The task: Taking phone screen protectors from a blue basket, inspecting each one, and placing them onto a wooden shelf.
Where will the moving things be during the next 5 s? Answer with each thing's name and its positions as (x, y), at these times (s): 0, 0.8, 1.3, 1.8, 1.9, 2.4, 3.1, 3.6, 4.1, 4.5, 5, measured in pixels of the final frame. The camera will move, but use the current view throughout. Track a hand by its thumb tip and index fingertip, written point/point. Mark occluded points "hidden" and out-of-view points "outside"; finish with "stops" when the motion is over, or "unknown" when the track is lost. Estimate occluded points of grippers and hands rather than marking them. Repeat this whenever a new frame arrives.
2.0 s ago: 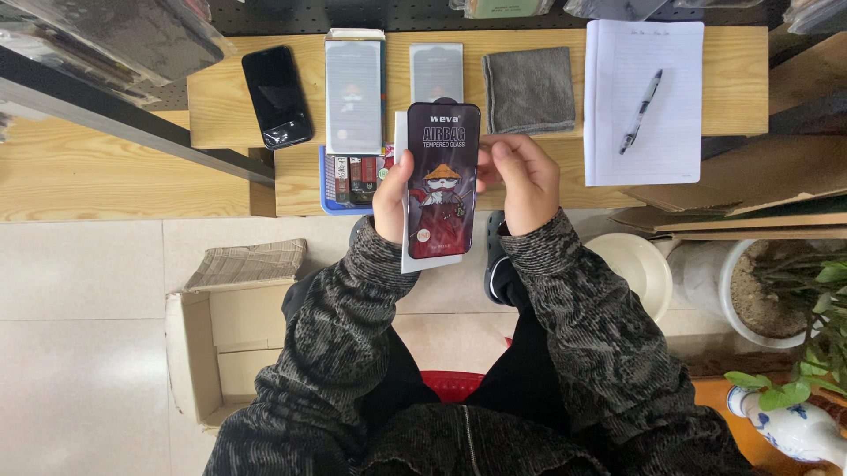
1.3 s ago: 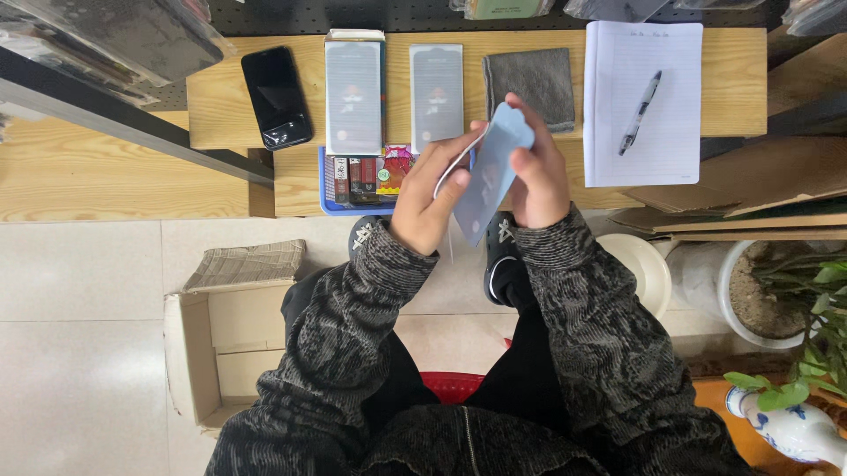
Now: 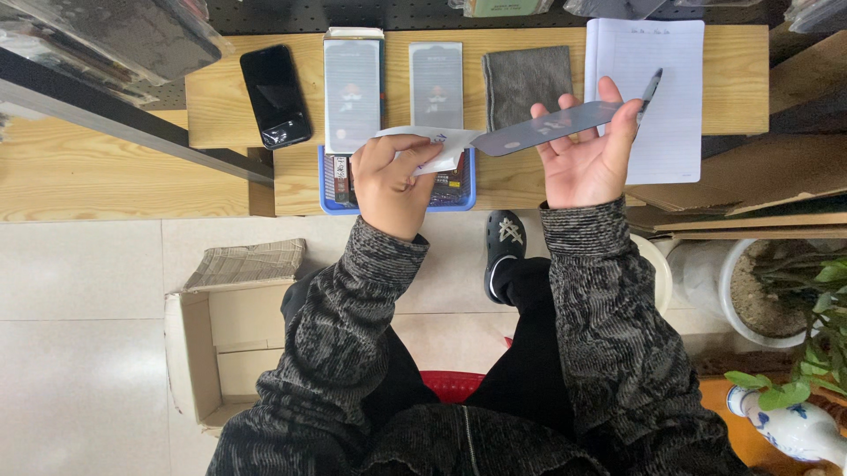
Weva tempered glass screen protector: (549, 127) (458, 171) (454, 189) (413, 186) (425, 175) (474, 200) (453, 218) (395, 171) (427, 127) (370, 98) (350, 92)
translucent white sleeve: (426, 148) (453, 182) (454, 189) (413, 186) (425, 175) (474, 200) (453, 218) (395, 171) (427, 127) (370, 98) (350, 92)
left hand: (431, 169)/(441, 154) (465, 173)/(456, 166) (463, 162)/(455, 161) (345, 116)/(374, 125) (359, 124)/(390, 124) (467, 166)/(451, 183) (450, 161)/(449, 181) (357, 111)/(373, 128) (361, 114)/(375, 108) (365, 135)/(358, 101) (344, 132)/(341, 105)
right hand: (640, 115)/(605, 90) (472, 172)/(484, 122) (466, 175)/(489, 121) (420, 247)/(423, 261) (419, 238)/(414, 240) (475, 159)/(473, 177) (484, 153)/(487, 167) (427, 210)/(433, 228) (455, 178)/(455, 194) (454, 184)/(449, 171) (442, 203)/(439, 199)

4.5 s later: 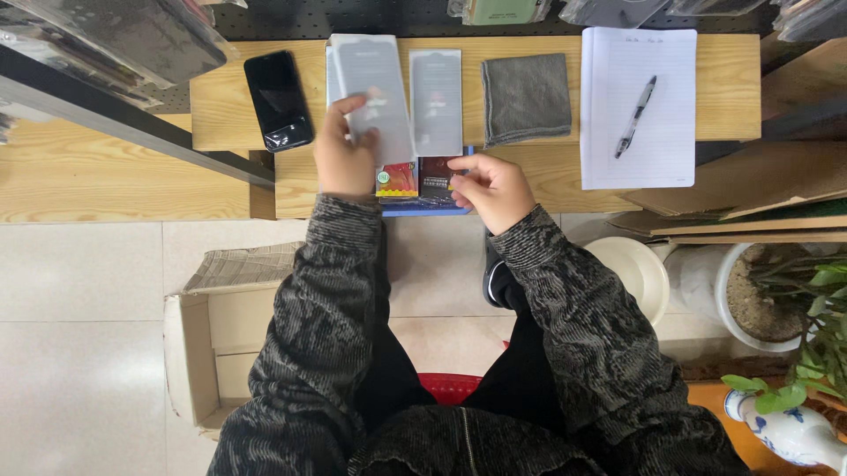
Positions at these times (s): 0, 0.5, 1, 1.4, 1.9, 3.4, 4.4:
Weva tempered glass screen protector: (373, 100) (354, 96) stops
translucent white sleeve: (373, 100) (354, 96) stops
Weva tempered glass screen protector: (435, 102) (435, 102) (435, 102) (435, 102) (435, 102) (467, 122) (418, 183)
translucent white sleeve: (435, 102) (435, 102) (435, 102) (435, 102) (435, 102) (467, 122) (418, 184)
left hand: (368, 138)/(361, 105) (346, 135)/(344, 109) (352, 141)/(344, 117) (373, 139)/(347, 119) (389, 128)/(376, 102) (373, 137)/(390, 157) (358, 146)/(464, 149)
right hand: (453, 186)/(449, 173) (442, 205)/(439, 201) (443, 214)/(442, 207) (444, 215)/(443, 209) (455, 195)/(463, 204) (458, 173)/(458, 206) (426, 238)/(435, 251)

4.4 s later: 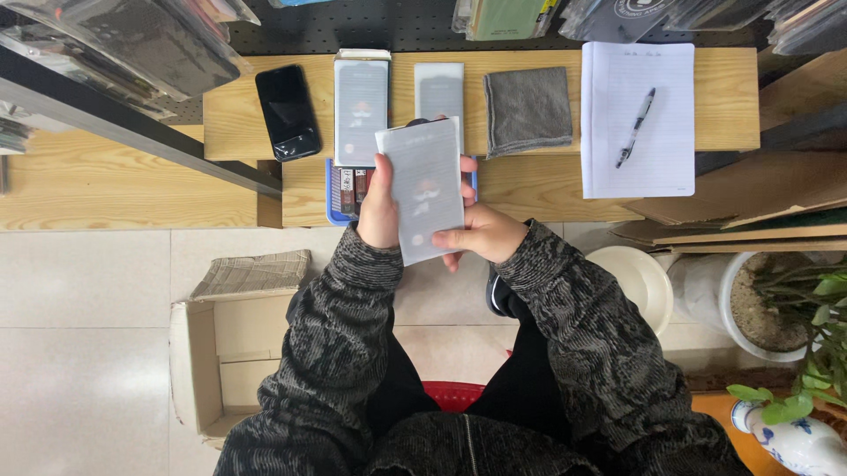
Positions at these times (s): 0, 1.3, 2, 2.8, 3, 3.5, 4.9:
Weva tempered glass screen protector: (423, 189) (493, 226) (540, 170) (470, 223) (462, 216) (452, 209) (445, 205)
translucent white sleeve: (423, 190) (485, 260) (487, 274) (460, 267) (451, 267) (424, 222) (418, 213)
left hand: (365, 155)/(467, 158) (460, 206)/(508, 220) (472, 202)/(550, 243) (439, 190)/(498, 190) (427, 176)/(495, 186) (415, 172)/(453, 160) (406, 169)/(445, 159)
right hand: (430, 244)/(439, 257) (565, 184)/(480, 140) (614, 125)/(565, 95) (515, 172)/(486, 145) (513, 175)/(489, 136) (479, 211)/(461, 154) (447, 236)/(435, 169)

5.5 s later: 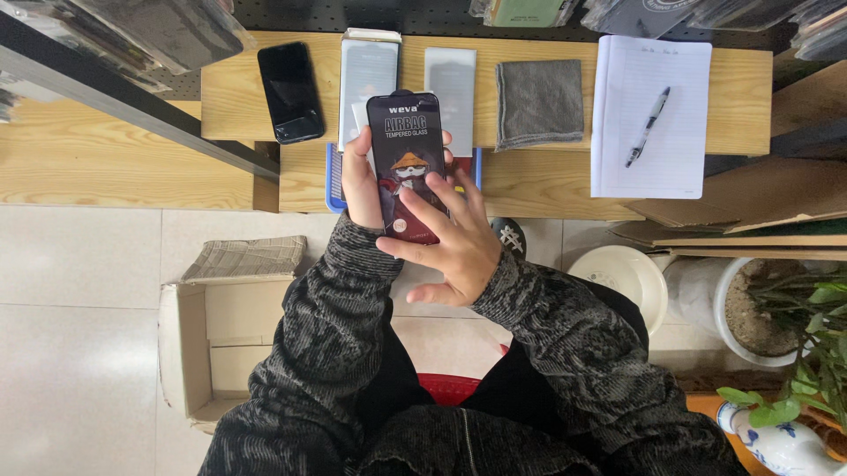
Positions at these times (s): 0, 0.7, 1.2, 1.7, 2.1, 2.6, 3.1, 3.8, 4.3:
Weva tempered glass screen protector: (409, 168) (457, 204) (443, 191) (449, 197) (468, 218) (453, 201) (453, 197) (429, 178) (385, 158)
translucent white sleeve: (367, 132) (429, 205) (417, 198) (422, 203) (447, 198) (423, 190) (418, 196) (408, 203) (406, 202)
left hand: (365, 134)/(435, 130) (439, 157)/(465, 153) (422, 140)/(467, 142) (425, 147)/(469, 152) (466, 174)/(500, 170) (431, 161)/(483, 180) (422, 150)/(474, 147) (386, 132)/(459, 132) (337, 132)/(407, 116)
right hand: (406, 311)/(377, 254) (478, 237)/(450, 176) (461, 261)/(440, 188) (444, 250)/(425, 195) (480, 220)/(475, 152) (504, 199)/(501, 135) (505, 204)/(505, 126) (474, 230)/(462, 154) (464, 271)/(436, 196)

